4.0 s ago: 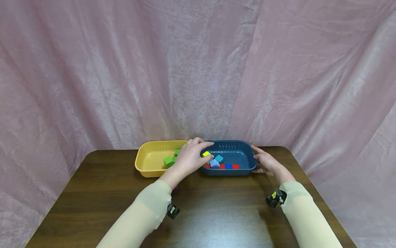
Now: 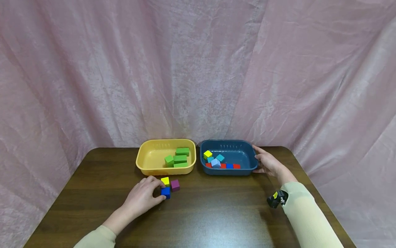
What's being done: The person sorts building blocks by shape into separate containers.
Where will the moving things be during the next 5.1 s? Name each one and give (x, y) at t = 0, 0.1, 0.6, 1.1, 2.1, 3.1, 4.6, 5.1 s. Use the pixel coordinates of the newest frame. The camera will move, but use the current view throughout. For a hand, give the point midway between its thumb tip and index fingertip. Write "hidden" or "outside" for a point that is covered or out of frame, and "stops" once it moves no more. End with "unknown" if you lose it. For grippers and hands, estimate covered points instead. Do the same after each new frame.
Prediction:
blue cube: (166, 193) (166, 193) (165, 193) (167, 192) (180, 178) (200, 161) (208, 149) (209, 151)
left hand: (163, 193) (163, 193) (162, 193) (164, 193) (178, 180) (197, 161) (206, 149) (207, 151)

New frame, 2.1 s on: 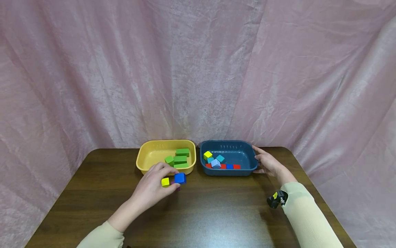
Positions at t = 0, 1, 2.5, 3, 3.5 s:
blue cube: (180, 178) (200, 161) (208, 150) (209, 151) (206, 161)
left hand: (178, 180) (197, 161) (205, 150) (207, 151) (204, 149)

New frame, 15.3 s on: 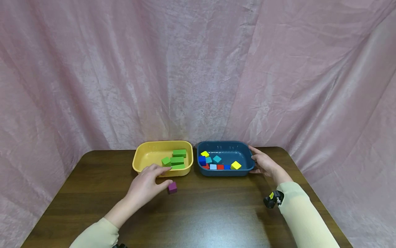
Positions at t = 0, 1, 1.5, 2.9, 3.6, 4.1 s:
purple cube: (173, 187) (173, 187) (172, 187) (178, 186) (185, 174) (195, 164)
left hand: (171, 175) (169, 188) (169, 188) (175, 186) (182, 175) (192, 165)

